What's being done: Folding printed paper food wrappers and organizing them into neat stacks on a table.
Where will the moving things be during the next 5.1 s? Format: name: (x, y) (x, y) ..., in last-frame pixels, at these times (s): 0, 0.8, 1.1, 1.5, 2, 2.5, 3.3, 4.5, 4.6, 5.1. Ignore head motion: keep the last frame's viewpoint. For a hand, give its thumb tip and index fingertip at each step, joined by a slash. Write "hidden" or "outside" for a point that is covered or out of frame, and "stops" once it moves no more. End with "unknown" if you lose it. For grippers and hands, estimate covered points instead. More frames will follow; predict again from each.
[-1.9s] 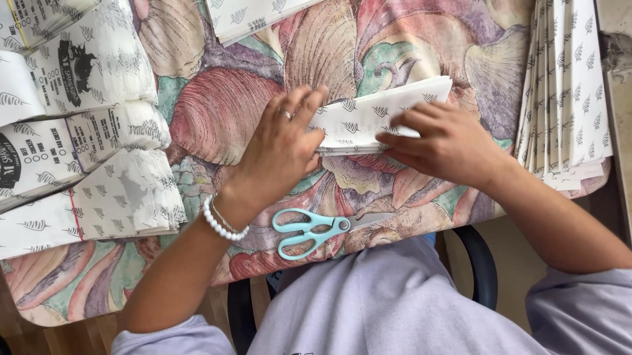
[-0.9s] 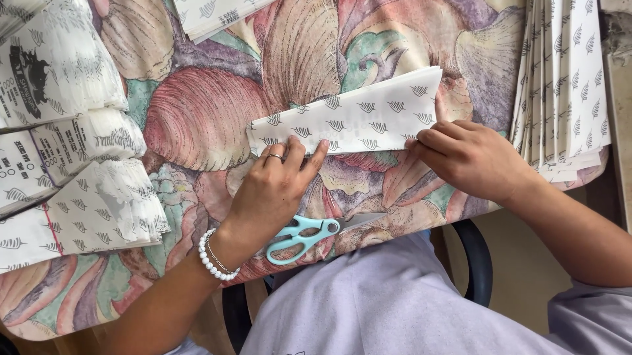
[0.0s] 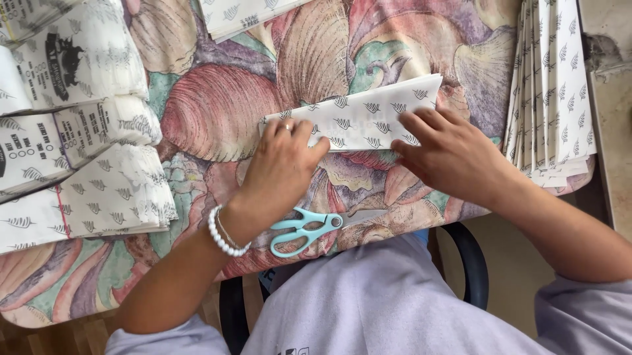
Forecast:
bunch of leaf-print paper wrappers: (354, 120) (340, 130) (306, 107) (315, 116) (317, 112) (327, 117) (333, 122) (331, 120) stops
left hand: (295, 150)/(314, 150) (310, 154)/(313, 126) (301, 113)/(258, 75) (312, 103)/(297, 86) (315, 111)/(308, 97) (313, 113)/(307, 100) (310, 117)/(304, 103) (307, 116)/(299, 102) stops
right hand: (400, 166)/(393, 144) (340, 118)/(341, 110) (334, 100)/(333, 91) (335, 107)/(333, 102) (351, 77)/(352, 43) (353, 99)/(357, 61) (363, 84)/(365, 32) (364, 101)/(358, 56) (368, 94)/(362, 46) (352, 108)/(349, 73)

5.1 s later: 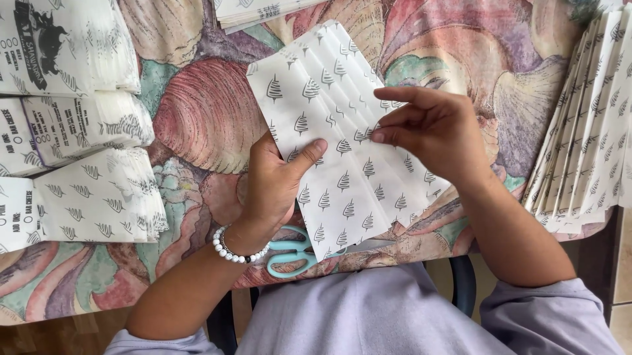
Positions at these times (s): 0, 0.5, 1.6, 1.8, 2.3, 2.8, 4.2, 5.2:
light blue scissors: (304, 250) (304, 250) (304, 250) (304, 250) (304, 250) (304, 250) (342, 217) (362, 113)
bunch of leaf-print paper wrappers: (346, 143) (345, 143) (341, 138) (341, 139) (355, 154) (355, 169) (356, 106) (344, 115)
left hand: (325, 143)/(312, 119) (324, 141)/(313, 118) (326, 142)/(321, 126) (325, 144)/(317, 123) (327, 146)/(287, 113) (329, 138)/(282, 98) (297, 119)/(317, 99) (309, 130)/(298, 90)
right hand: (373, 138)/(375, 97) (388, 100)/(410, 61) (368, 131)/(385, 84) (367, 133)/(367, 93) (362, 127)/(387, 66) (351, 154)/(355, 97) (360, 238)/(351, 228) (618, 137)/outside

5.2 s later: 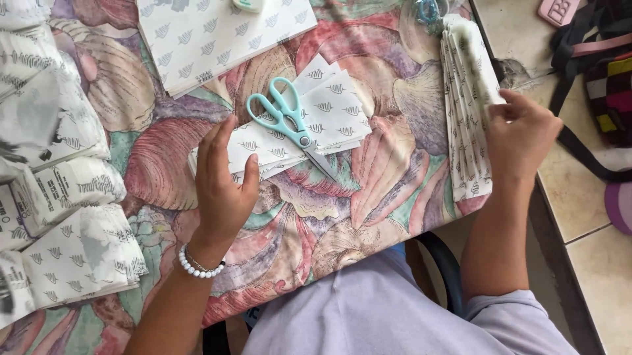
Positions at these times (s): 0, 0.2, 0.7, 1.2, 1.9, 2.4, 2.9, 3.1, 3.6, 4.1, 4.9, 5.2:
bunch of leaf-print paper wrappers: (477, 74) (423, 89) (331, 213) (354, 188) (391, 215) (400, 219) (395, 224) (397, 226) (406, 229) (391, 234) (350, 249) (335, 233)
left hand: (252, 151)/(231, 120) (268, 168)/(246, 137) (285, 242)/(287, 230) (266, 231)/(259, 213) (282, 247)/(269, 235) (278, 256)/(282, 245) (303, 300)/(291, 266) (301, 291)/(278, 267) (306, 278)/(308, 264) (288, 300)/(282, 297) (292, 269)/(305, 250) (298, 261)/(267, 214)
right hand: (497, 105)/(500, 87) (473, 125)/(468, 140) (340, 213)/(328, 205) (380, 161)/(383, 138) (454, 164)/(448, 150) (474, 210)/(463, 163) unknown

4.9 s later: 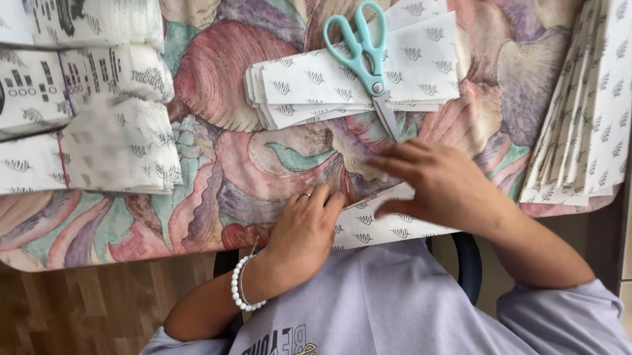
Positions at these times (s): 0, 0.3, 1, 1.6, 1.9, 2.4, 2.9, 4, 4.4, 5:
light blue scissors: (370, 72) (370, 72) (370, 72) outside outside (360, 89) stops
bunch of leaf-print paper wrappers: (380, 219) (371, 199) (368, 166) (355, 112) (366, 90) stops
bunch of leaf-print paper wrappers: hidden hidden hidden hidden hidden (617, 52) (580, 62) (385, 172) (406, 192) (410, 205)
left hand: (322, 223)/(340, 207) (335, 217)/(316, 159) (333, 163)/(316, 105) (290, 104)/(286, 105) (303, 86)/(302, 66) (305, 80)/(297, 50) (371, 113)/(363, 83) (307, 168)/(290, 159) (300, 184)/(302, 175) (306, 219)/(303, 200)
right hand: (372, 206)/(363, 165) (389, 186)/(385, 178) (385, 154)/(364, 127) (423, 40)/outside (497, 11)/outside (540, 73)/(591, 49) (596, 105)/(583, 105) (457, 158)/(493, 75) (510, 169)/(521, 155) (571, 213)/(537, 212)

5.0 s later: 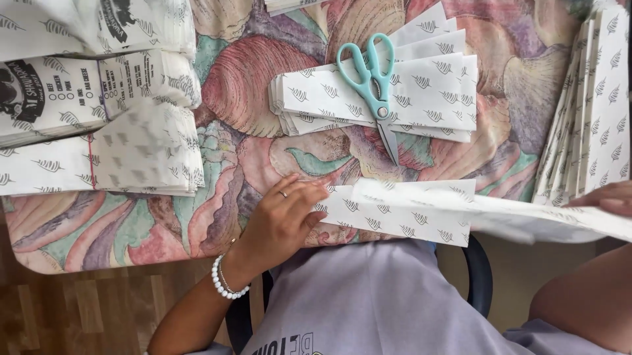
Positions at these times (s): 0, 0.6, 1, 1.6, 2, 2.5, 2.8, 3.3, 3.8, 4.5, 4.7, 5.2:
light blue scissors: (376, 97) (376, 97) (376, 97) (376, 97) (376, 97) (376, 97) (376, 97) (381, 83) (510, 22) (435, 50) (534, 18) (389, 69)
bunch of leaf-print paper wrappers: (425, 207) (421, 212) (430, 211) (400, 211) (409, 213) (409, 208) (396, 219) (381, 171) (387, 84) (382, 94) (386, 89) (379, 89)
left hand: (328, 217)/(325, 198) (335, 204)/(340, 192) (326, 202)/(334, 199) (330, 233)/(332, 213) (349, 250)/(354, 180) (355, 249)/(335, 216) (356, 202)/(366, 173) (327, 141)/(349, 129) (337, 85)/(352, 58) (342, 94)/(363, 78) (334, 95)/(387, 69) (350, 91)/(359, 76)
right hand: (579, 216)/(545, 216) (496, 202)/(488, 167) unknown

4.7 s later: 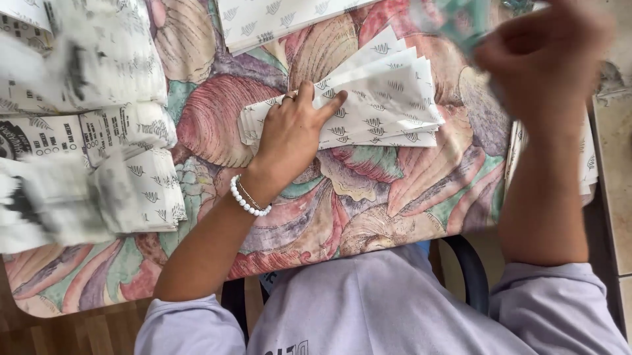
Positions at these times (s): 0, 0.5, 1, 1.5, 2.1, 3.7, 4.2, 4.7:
light blue scissors: (469, 35) (348, 92) (349, 105) stops
bunch of leaf-print paper wrappers: hidden hidden (551, 90) (488, 107) (366, 210) (427, 211) (397, 203) (429, 205)
left hand: (301, 121)/(347, 92) (314, 116)/(321, 101) (310, 143)/(337, 130) (337, 177)/(327, 135) (308, 206)/(310, 194) (307, 241)/(315, 225) (311, 223)/(315, 206) (319, 241)/(314, 232)
right hand: (484, 45)/(478, 46) (351, 128)/(349, 104) (527, 102)/(540, 118) (539, 120)/(525, 125) (386, 200)/(394, 153) unknown

